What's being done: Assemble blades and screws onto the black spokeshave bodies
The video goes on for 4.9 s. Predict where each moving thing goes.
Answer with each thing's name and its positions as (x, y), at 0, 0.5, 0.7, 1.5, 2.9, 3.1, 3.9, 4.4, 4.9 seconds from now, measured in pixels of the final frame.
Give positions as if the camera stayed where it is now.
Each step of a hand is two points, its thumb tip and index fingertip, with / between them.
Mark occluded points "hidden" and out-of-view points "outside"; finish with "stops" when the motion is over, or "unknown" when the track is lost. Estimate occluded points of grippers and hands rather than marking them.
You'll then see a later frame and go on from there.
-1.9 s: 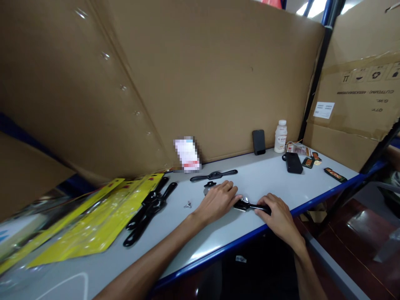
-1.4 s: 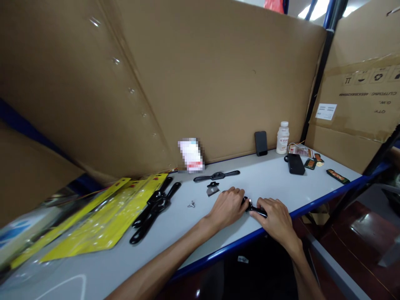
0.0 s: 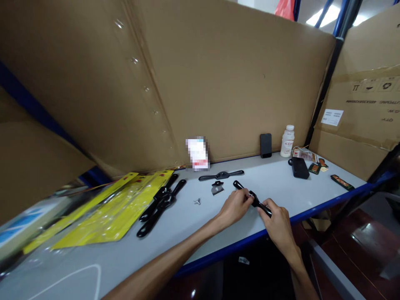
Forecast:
black spokeshave: (253, 198) (252, 198) (252, 198) (254, 198) (272, 177) stops
black spokeshave: (222, 175) (222, 175) (222, 175) (222, 175) (247, 191) (247, 191) (247, 193) (241, 202) (241, 204)
slotted steel blade: (217, 189) (217, 189) (217, 189) (217, 189) (217, 189) (217, 190) (223, 194) (241, 193) (243, 197)
left hand: (252, 197)/(249, 204) (251, 197)/(246, 203) (250, 198)/(246, 204) (247, 192)/(245, 195) (225, 177)/(230, 177) (218, 188)/(217, 186) (224, 194)/(220, 197) (242, 191)/(240, 192) (246, 192)/(244, 193)
right hand: (260, 208)/(260, 208) (259, 207)/(258, 207) (259, 207)/(258, 207) (262, 207)/(263, 207) (262, 202)/(253, 196) (263, 202)/(255, 195) (264, 203)/(254, 198) (261, 207)/(248, 202) (262, 207)/(250, 202)

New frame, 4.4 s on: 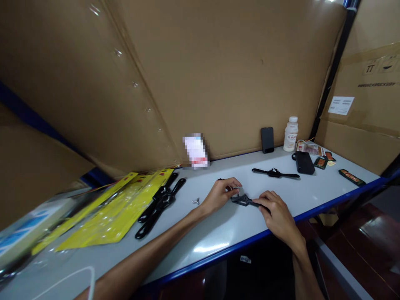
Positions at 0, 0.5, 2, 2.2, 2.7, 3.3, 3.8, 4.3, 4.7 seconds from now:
small black cap iron: (219, 180) (219, 180) (219, 180) (219, 180) (223, 181) (241, 200) stops
left hand: (241, 190)/(241, 190) (246, 191)/(244, 192) (232, 182)/(237, 181) (215, 174)/(219, 172) (222, 179)/(222, 182) (241, 194)/(244, 198) (237, 186)/(242, 188) (195, 197)/(193, 202) (199, 204)/(191, 207)

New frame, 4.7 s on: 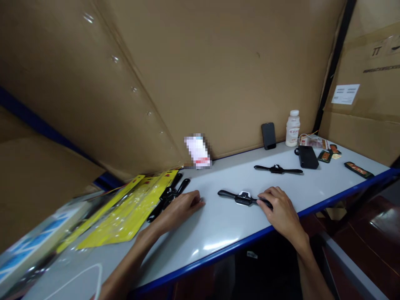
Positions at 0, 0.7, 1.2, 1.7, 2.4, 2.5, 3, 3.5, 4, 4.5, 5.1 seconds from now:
small silver screws: (202, 202) (226, 195) (244, 192) (243, 195) hidden hidden hidden hidden hidden hidden hidden
left hand: (204, 202)/(197, 206) (227, 196)/(226, 199) (244, 190)/(247, 193) (243, 192)/(245, 197) (247, 192)/(247, 199) (246, 192)/(248, 198) (247, 195)/(248, 201) (244, 194)/(247, 199) (243, 194)/(242, 199) (243, 195)/(245, 198) (242, 194)/(247, 196)

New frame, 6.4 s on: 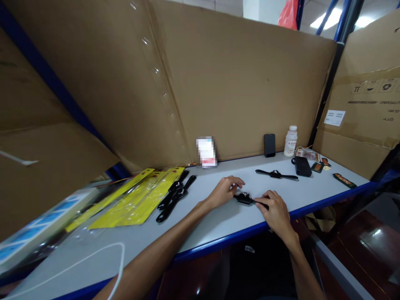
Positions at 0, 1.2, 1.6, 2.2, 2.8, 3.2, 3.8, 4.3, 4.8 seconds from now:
left hand: (234, 188)/(245, 188) (246, 192)/(251, 196) (246, 193)/(252, 189) (244, 193)/(240, 201) (243, 195)/(242, 198) (243, 190)/(240, 197) (244, 195)/(244, 198) (244, 195)/(245, 200) (244, 193)/(245, 196)
right hand: (259, 203)/(253, 199) (264, 200)/(258, 195) (264, 199)/(258, 195) (250, 210)/(248, 205) stops

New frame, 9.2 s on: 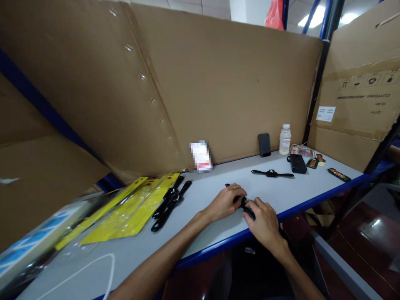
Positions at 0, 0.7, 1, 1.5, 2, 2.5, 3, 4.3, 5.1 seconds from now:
black spokeshave: (241, 202) (241, 202) (241, 202) (241, 202) (241, 202) (240, 202) (250, 199) (251, 202) (244, 204)
left hand: (237, 199)/(247, 199) (231, 197)/(250, 187) (231, 196)/(250, 188) (231, 196)/(249, 187) (231, 195)/(249, 187) (230, 194)/(249, 186) (245, 202)/(244, 198) (247, 205)/(243, 205) (242, 196)/(239, 201)
right hand: (247, 212)/(245, 209) (246, 212)/(245, 209) (247, 212)/(245, 209) (246, 212)/(245, 209) (246, 212)/(245, 209) (246, 212)/(245, 209) (263, 202)/(261, 200) (260, 206)/(254, 200) (255, 211)/(251, 207)

